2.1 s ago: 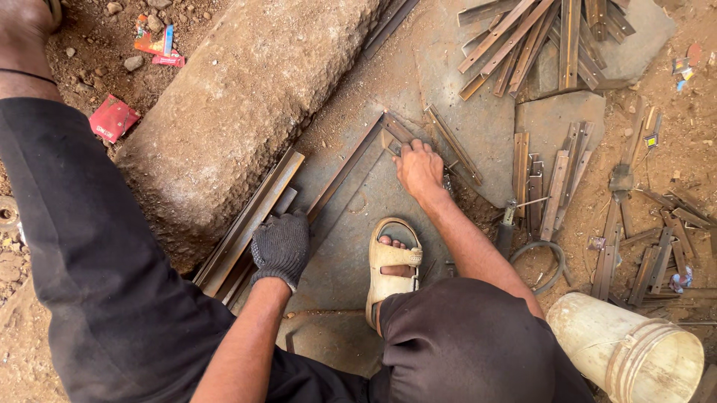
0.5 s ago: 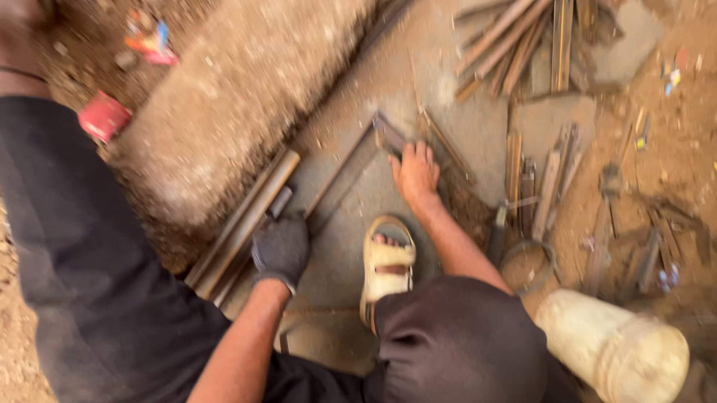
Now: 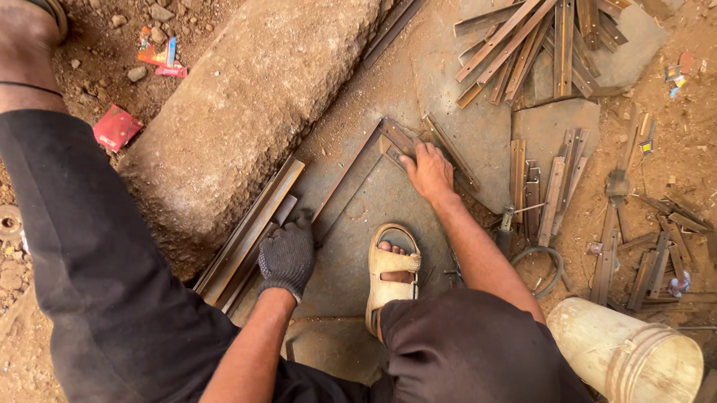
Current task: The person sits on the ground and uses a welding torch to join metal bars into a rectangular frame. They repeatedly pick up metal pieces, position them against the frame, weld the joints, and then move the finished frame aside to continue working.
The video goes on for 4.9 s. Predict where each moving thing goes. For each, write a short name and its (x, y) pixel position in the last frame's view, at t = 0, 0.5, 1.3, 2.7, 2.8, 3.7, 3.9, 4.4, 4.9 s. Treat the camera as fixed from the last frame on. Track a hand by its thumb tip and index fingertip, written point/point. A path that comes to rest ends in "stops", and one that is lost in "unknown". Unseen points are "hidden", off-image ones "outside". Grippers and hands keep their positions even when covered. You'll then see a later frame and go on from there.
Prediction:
long angle iron bar: (341, 181) (342, 168) (349, 170) (356, 170) stops
weld-spattered metal bar: hidden (462, 232) (462, 232) (462, 232) (462, 232) (462, 232) (464, 215) (481, 201) (488, 207)
left hand: (301, 232)/(300, 217) (302, 230)/(301, 212) (343, 193)/(334, 165) (345, 195)/(341, 165) (345, 195)/(341, 165) (348, 188)/(342, 165) (349, 190)/(341, 167) stops
right hand: (403, 158)/(416, 140) (420, 156)/(415, 144) (420, 156)/(415, 144) (509, 189)/(515, 181) (525, 205)/(535, 200) (491, 243)/(520, 245) (455, 235)/(472, 228) (447, 226)/(458, 217) (503, 238)/(530, 239)

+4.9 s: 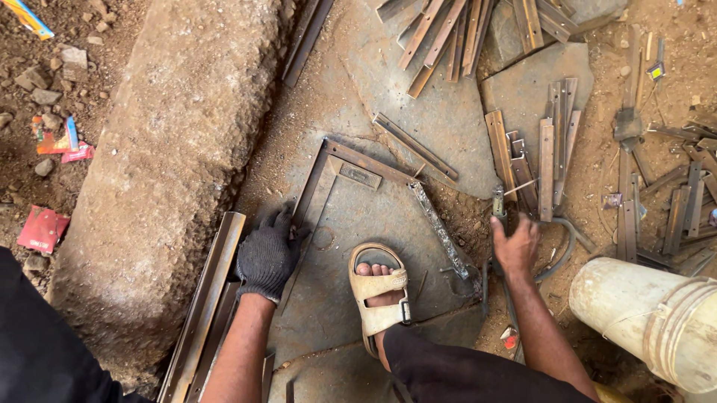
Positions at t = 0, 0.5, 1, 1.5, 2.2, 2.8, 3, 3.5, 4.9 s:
welding electrode holder: (499, 218) (521, 216) (424, 171) (392, 178) (384, 179) stops
left hand: (306, 229)/(289, 203) (328, 231)/(304, 199) (405, 188)/(403, 158) (395, 190)/(388, 195) (400, 188)/(390, 184) (402, 188)/(391, 171) (405, 184)/(405, 174) (402, 184)/(401, 177) (400, 185)/(397, 174)
right hand: (492, 221)/(522, 213) (504, 232)/(528, 228) (443, 194)/(441, 166) (409, 188)/(402, 175) (401, 186)/(395, 177) (400, 188)/(395, 176) (400, 188)/(395, 176) (404, 184)/(399, 173) (401, 189)/(398, 172)

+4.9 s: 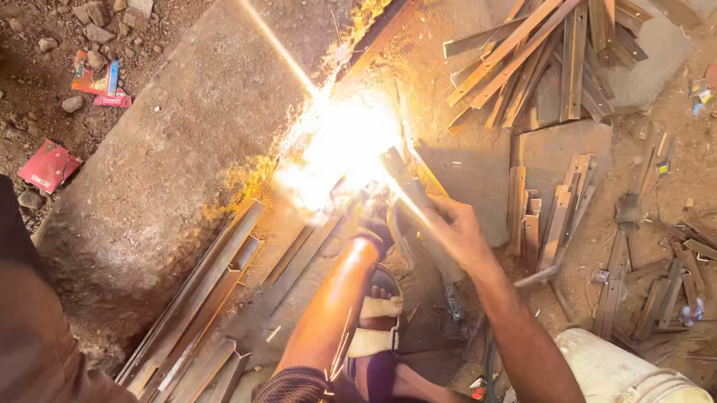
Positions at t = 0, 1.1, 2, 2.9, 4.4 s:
welding electrode holder: (417, 199) (421, 201) (416, 202) (486, 181) (463, 265)
left hand: (412, 211)/(411, 199) (410, 212)/(407, 201) (417, 207)/(419, 200) (411, 203)/(419, 183) (307, 332)/(281, 291)
right hand: (422, 217)/(421, 199) (425, 215)/(418, 204) (422, 211)/(416, 201) (487, 199)/(505, 183) (525, 293)/(548, 282)

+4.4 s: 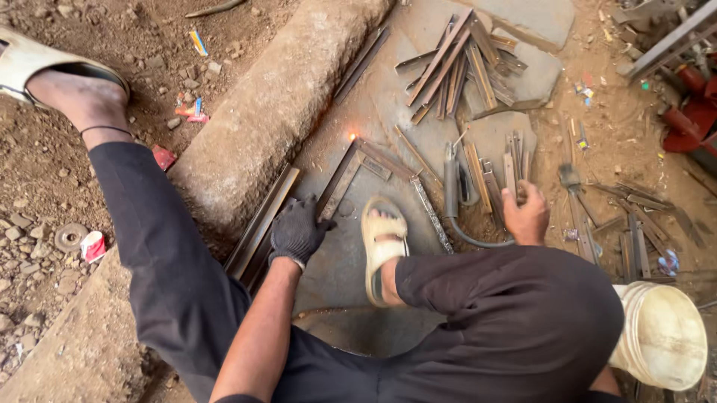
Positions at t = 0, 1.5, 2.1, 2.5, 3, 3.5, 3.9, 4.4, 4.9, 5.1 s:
welding electrode holder: (451, 182) (432, 149) (417, 151) stops
left hand: (335, 220)/(313, 193) (327, 194)/(322, 171) (327, 194)/(322, 173) (327, 196)/(322, 173) (335, 195)/(322, 170) (332, 198)/(322, 174) (332, 198)/(322, 175) (326, 196)/(321, 174) stops
right hand: (502, 186)/(518, 178) (430, 151)/(437, 138) (419, 143)/(415, 148) (416, 141)/(411, 148) (417, 143)/(411, 149) (416, 140)/(412, 148) (415, 140)/(410, 148) (416, 139)/(412, 144) (412, 141)/(406, 148) (413, 142)/(407, 149)

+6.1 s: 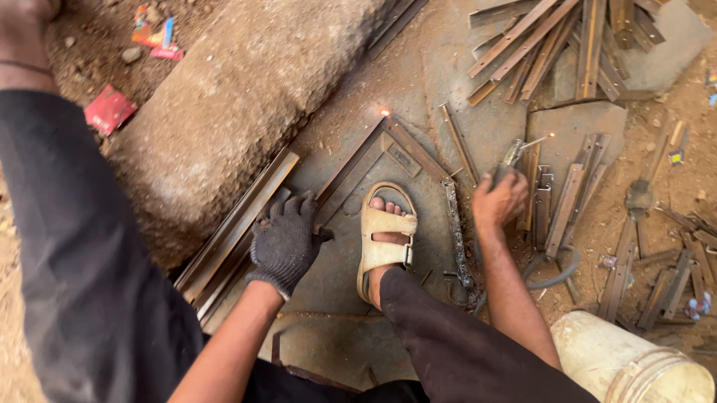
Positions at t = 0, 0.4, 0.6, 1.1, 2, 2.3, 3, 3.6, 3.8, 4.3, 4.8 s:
welding electrode holder: (504, 176) (496, 184) (496, 184) (496, 184) (496, 184) (496, 184) (513, 180) (425, 185) (420, 181) (412, 180) (413, 178)
metal try square: (401, 156) (401, 156) (401, 156) (401, 156) (408, 160) (417, 179) stops
left hand: (326, 232)/(308, 192) (300, 246)/(285, 222) (293, 243)/(285, 235) (293, 233)/(290, 233) (326, 206)/(304, 207) (329, 210)/(305, 212) (318, 217)/(311, 198) (306, 220)/(304, 193) (302, 217)/(303, 194) (317, 224)/(304, 200) (314, 222)/(303, 201)
right hand: (484, 174)/(506, 166) (394, 166)/(421, 141) (396, 166)/(421, 144) (397, 165)/(422, 149) (401, 180)/(411, 178) (460, 189)/(467, 188) (500, 185)/(520, 186) (426, 202)/(440, 178) (422, 197)/(437, 174) (417, 194)/(431, 172) (416, 195)/(428, 181)

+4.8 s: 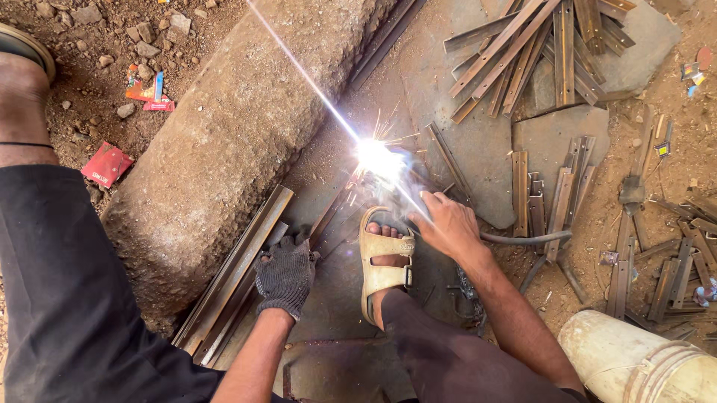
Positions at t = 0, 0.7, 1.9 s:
welding electrode holder: (408, 201) (409, 199) (495, 249)
left hand: (316, 255)/(303, 234) (316, 254)/(303, 231) (310, 242)/(300, 215)
right hand: (413, 218)/(423, 202) (411, 212)/(423, 189) (489, 264)/(511, 259)

